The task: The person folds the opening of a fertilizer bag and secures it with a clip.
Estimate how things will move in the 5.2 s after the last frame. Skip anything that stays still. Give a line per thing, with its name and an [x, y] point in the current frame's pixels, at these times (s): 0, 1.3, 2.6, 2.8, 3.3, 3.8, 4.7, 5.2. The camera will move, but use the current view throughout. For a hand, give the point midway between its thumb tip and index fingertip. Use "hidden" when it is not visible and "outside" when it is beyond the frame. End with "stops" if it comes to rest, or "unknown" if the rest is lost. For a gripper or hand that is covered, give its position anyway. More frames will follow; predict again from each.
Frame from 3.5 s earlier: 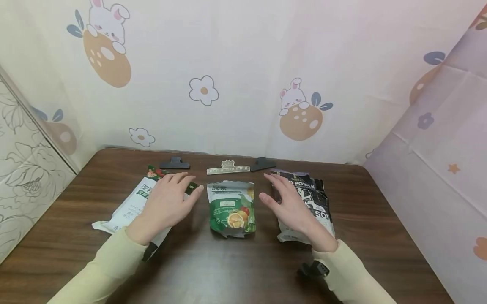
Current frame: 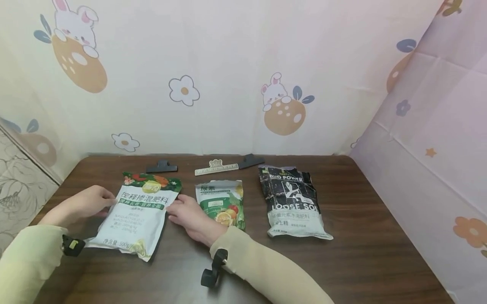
white fertilizer bag with green stripe: [138, 216] [130, 216] [139, 191] [140, 188] stops
left hand: [120, 205] [117, 199] [113, 188] [115, 184] [115, 183] [117, 177] [113, 165] [112, 166]
right hand: [178, 204] [164, 203] [174, 182] [175, 179] [177, 178] [172, 176] [175, 174] [155, 149]

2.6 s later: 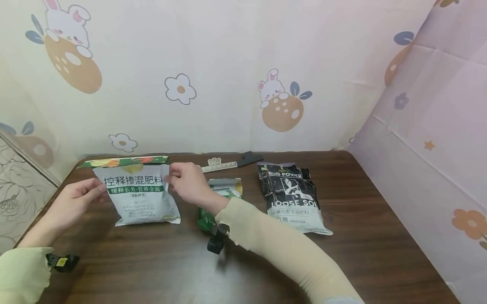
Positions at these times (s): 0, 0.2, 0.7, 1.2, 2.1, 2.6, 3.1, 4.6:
left hand: [111, 189] [113, 185] [113, 184] [115, 178] [110, 166] stops
right hand: [172, 181] [173, 178] [175, 178] [170, 176] [173, 174] [152, 149] [125, 172] [140, 172]

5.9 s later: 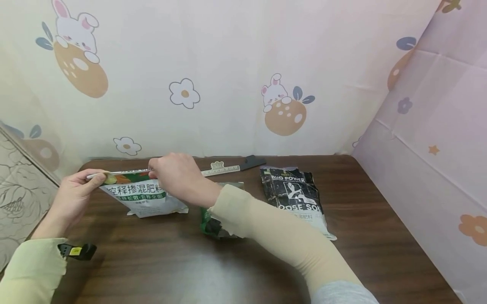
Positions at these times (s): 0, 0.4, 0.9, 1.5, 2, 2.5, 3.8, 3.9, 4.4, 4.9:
right hand: [158, 178] [155, 176] [153, 165] [168, 167] [176, 164] [177, 175] [175, 175] [175, 175] [174, 176] [177, 169]

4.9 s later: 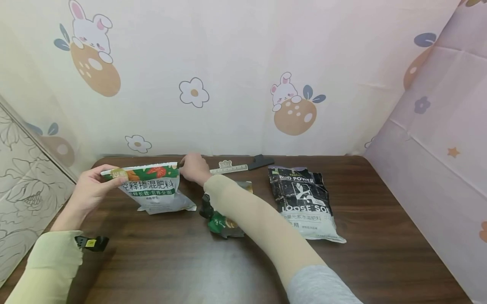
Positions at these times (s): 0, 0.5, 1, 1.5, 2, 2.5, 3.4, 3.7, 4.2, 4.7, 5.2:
black bag clip: [181, 162] [181, 159] [177, 157] [165, 149] [141, 154] [138, 160] [137, 166] [139, 165] [142, 163] [150, 157] [153, 153]
left hand: [131, 177] [132, 178] [132, 178] [133, 177] [133, 176] [132, 178] [135, 177] [136, 178] [137, 181] [141, 179] [143, 177]
right hand: [186, 167] [185, 161] [182, 156] [169, 146] [145, 152] [141, 161] [141, 169] [141, 168] [163, 162] [181, 163] [182, 184]

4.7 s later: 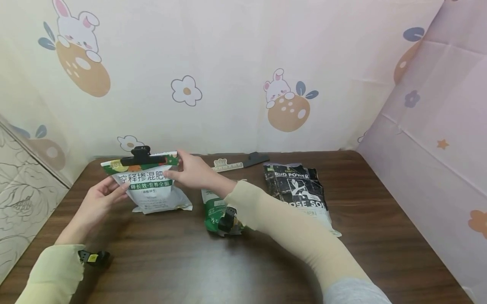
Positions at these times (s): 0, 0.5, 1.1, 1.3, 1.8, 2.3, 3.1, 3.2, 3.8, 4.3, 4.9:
white fertilizer bag with green stripe: [150, 185] [152, 183] [153, 183] [154, 185] [156, 202] [155, 205] [155, 205] [150, 205] stops
black bag clip: [142, 157] [145, 154] [148, 152] [151, 152] [168, 169] [165, 172] stops
left hand: [134, 180] [136, 178] [140, 179] [141, 181] [145, 194] [142, 198] [137, 185] [140, 181] [173, 175] [206, 176] [210, 187]
right hand: [174, 163] [176, 184] [179, 189] [179, 190] [183, 207] [180, 210] [191, 192] [196, 188] [235, 177] [255, 175] [260, 180]

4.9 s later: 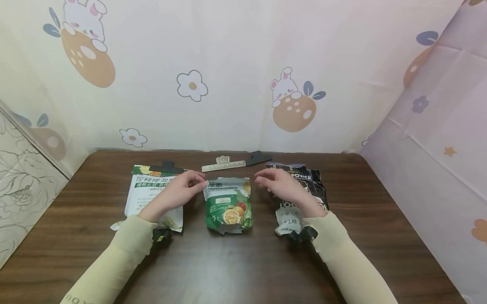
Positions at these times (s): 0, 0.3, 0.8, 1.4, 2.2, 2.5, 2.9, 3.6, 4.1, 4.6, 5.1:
green and white urea pouch: [228, 205] [228, 206] [227, 206] [226, 204] [229, 202] [228, 205] [227, 201] [226, 196] stops
left hand: [213, 185] [214, 185] [215, 189] [214, 181] [213, 176] [214, 175] [213, 173] [211, 170] [210, 168] stops
right hand: [263, 179] [259, 185] [256, 186] [256, 185] [259, 175] [260, 173] [261, 171] [263, 167] [263, 168] [263, 171] [264, 173]

